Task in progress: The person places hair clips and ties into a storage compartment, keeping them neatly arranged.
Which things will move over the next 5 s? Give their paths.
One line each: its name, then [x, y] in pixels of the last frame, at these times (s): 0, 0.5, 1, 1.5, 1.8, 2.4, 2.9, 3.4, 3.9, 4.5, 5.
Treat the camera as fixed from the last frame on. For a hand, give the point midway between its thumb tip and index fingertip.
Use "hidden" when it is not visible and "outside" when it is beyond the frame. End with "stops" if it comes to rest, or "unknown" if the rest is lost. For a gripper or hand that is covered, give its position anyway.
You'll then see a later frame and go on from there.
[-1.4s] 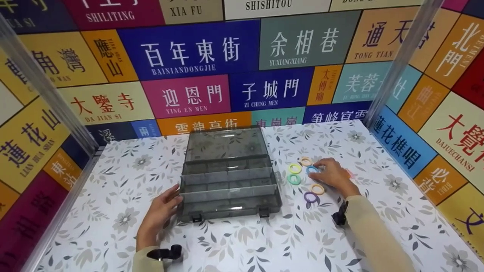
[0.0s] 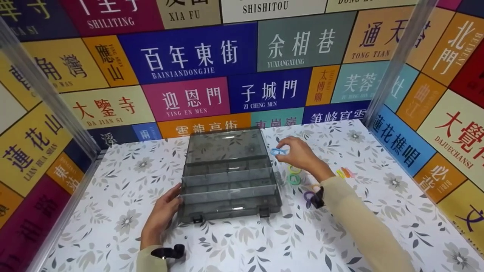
blue hair tie: [278, 152] [250, 154] [224, 158] [206, 161] [198, 164] [194, 169] [195, 177] stops
right hand: [281, 150] [254, 153] [228, 156] [210, 161] [203, 163] [199, 166] [197, 166] [204, 159] [230, 160] [269, 155] [297, 150]

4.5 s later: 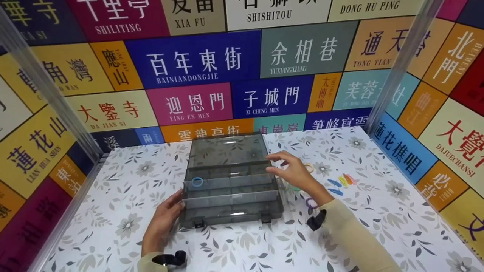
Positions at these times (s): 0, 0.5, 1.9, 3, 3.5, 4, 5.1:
cream hair tie: [309, 168] hidden [307, 167] [300, 152] [277, 150] [251, 157] [216, 166]
right hand: [271, 160] [298, 156] [310, 165] [302, 150] [279, 149] [253, 155] [219, 165]

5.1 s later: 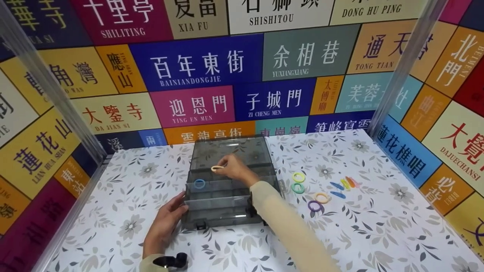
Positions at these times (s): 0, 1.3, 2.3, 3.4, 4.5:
cream hair tie: [218, 168] [211, 186] stops
right hand: [221, 167] [218, 169] [262, 160] [305, 170] [300, 174]

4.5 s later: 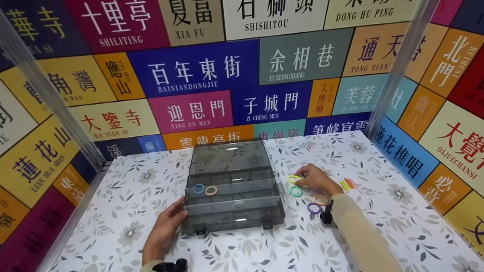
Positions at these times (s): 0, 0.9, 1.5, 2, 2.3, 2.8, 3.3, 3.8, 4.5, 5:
yellow hair tie: [296, 179] [282, 162] [261, 165] [242, 167] [232, 168] [222, 171] [223, 178] [223, 184] stops
right hand: [299, 177] [286, 162] [266, 164] [247, 165] [237, 167] [228, 170] [229, 177] [228, 176] [238, 166] [264, 163]

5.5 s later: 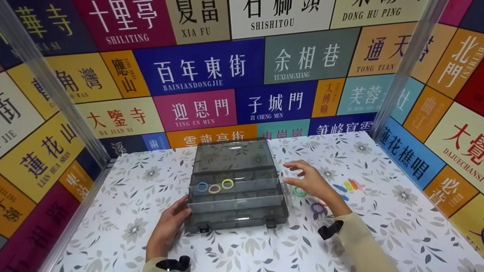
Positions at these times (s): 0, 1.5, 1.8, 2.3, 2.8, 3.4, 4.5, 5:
green hair tie: [299, 191] [299, 191] [299, 191] [300, 188] [295, 181] [275, 171] [244, 169] [242, 174]
right hand: [288, 168] [303, 188] [303, 189] [303, 187] [298, 179] [279, 169] [248, 168] [247, 172]

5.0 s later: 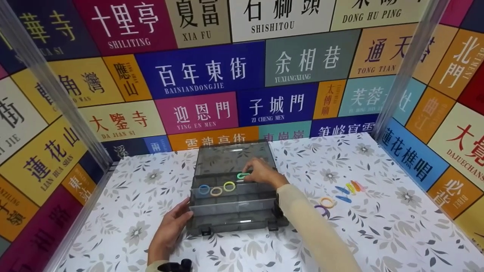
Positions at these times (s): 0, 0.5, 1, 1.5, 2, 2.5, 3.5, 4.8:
green hair tie: [244, 176] [241, 186] stops
orange hair tie: [327, 202] [327, 202] [327, 202] [327, 202] [327, 202] [327, 202] [327, 202] [306, 184]
right hand: [248, 174] [246, 177] [251, 173] [260, 176] [284, 180] [308, 185] [330, 199] [310, 183]

